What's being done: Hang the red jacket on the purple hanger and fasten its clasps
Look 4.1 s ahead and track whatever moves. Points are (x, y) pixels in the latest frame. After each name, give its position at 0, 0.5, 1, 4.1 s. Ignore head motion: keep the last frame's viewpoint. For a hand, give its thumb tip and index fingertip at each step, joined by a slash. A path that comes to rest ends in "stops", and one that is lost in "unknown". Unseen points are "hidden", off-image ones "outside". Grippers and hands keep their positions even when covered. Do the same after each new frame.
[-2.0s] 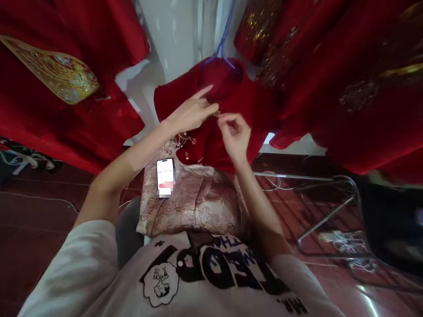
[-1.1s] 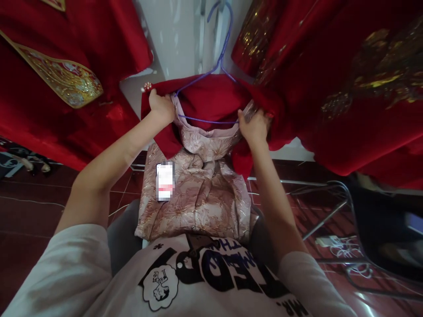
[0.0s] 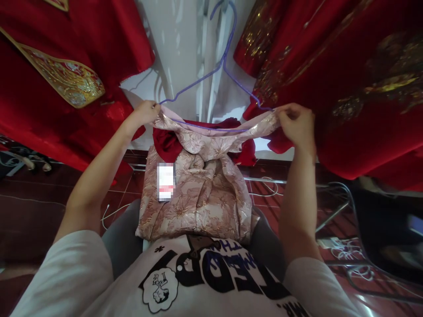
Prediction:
left hand: (160, 107)/(161, 114) (170, 141)/(170, 134) (206, 133)/(210, 134) unknown
right hand: (280, 113)/(272, 112) (269, 132)/(265, 133) (288, 121)/(281, 121) (258, 99)/(255, 103)

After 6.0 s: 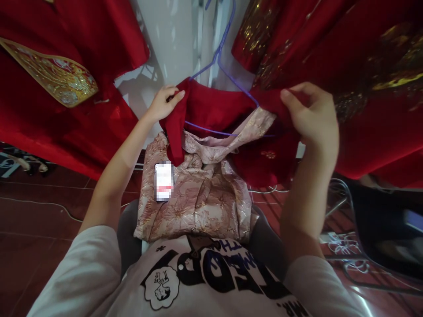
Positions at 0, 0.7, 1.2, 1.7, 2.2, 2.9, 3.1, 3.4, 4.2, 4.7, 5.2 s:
red jacket with clasps: (221, 110) (219, 108) (220, 106) (217, 111) (215, 111) stops
left hand: (187, 92)/(177, 102) (187, 95)/(183, 103) (208, 112)/(205, 120) (197, 133)/(198, 127) (201, 136)/(203, 132) (198, 134)/(203, 131) (204, 133)/(205, 132) (204, 132)/(206, 132) (204, 130)/(205, 134) (211, 129)/(215, 127) (202, 125)/(209, 126)
right hand: (278, 94)/(278, 101) (225, 108)/(218, 112) (218, 113)/(213, 114) (205, 134)/(205, 125) (211, 127)/(212, 123) (208, 129)/(208, 124) (209, 129)/(209, 123) (208, 130)/(208, 123) (208, 131)/(207, 124) (213, 126)/(213, 116) (225, 145)/(228, 133)

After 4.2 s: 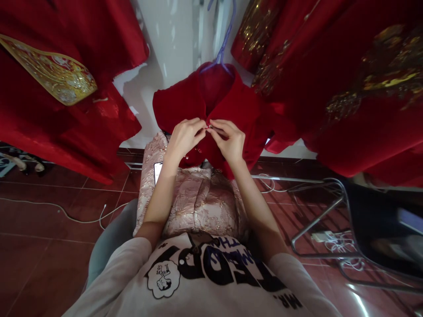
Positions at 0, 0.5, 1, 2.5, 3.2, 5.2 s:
left hand: (203, 130)/(205, 133) (210, 128)/(214, 126) (202, 124)/(209, 125) (188, 136)/(189, 136) (184, 141)/(188, 136) unknown
right hand: (208, 130)/(206, 123) (212, 125)/(213, 115) (224, 144)/(228, 133) (200, 142)/(207, 143) (193, 139)/(191, 138) (202, 164)/(206, 160)

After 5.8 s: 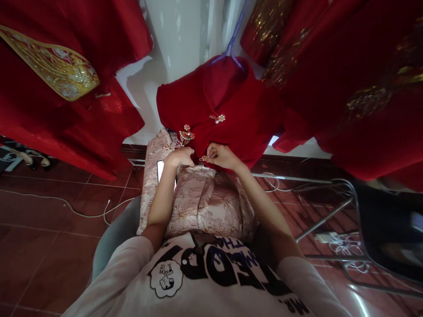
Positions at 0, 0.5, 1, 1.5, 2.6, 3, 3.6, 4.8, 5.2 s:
right hand: (205, 160)/(209, 156) (206, 159)/(212, 155) (206, 157)/(213, 154) (206, 158)/(212, 154) (194, 153)/(196, 152) (195, 153)/(193, 150) (198, 158)/(199, 155) (215, 151)/(216, 149) (217, 149)/(218, 147)

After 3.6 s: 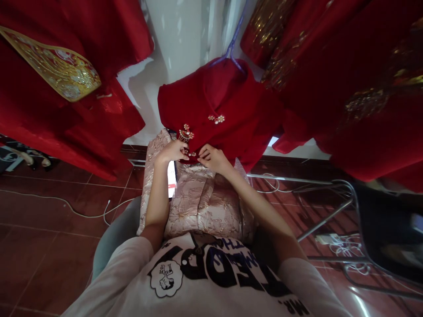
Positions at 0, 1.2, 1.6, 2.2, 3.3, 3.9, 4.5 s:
red jacket with clasps: (217, 113) (216, 114) (217, 114) (217, 113) (222, 112) (221, 113) (218, 95)
pink brocade dress: (200, 197) (200, 197) (200, 197) (200, 197) (200, 197) (200, 197) (203, 186)
left hand: (186, 159)/(184, 156) (193, 148)/(192, 152) unknown
right hand: (199, 159)/(199, 156) (214, 151)/(216, 149) (217, 149)/(218, 147) (217, 150)/(218, 148) (222, 146)/(223, 144) (214, 90)/(222, 92) (244, 111)/(261, 102)

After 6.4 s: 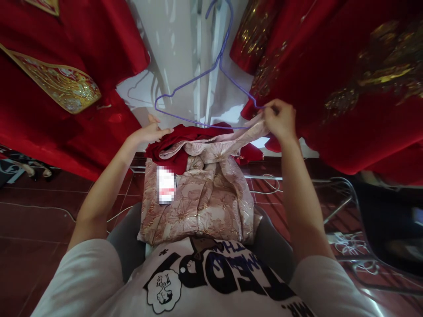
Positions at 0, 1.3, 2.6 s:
right hand: (263, 109)/(258, 111) (271, 122)/(272, 119) (249, 98)/(252, 98)

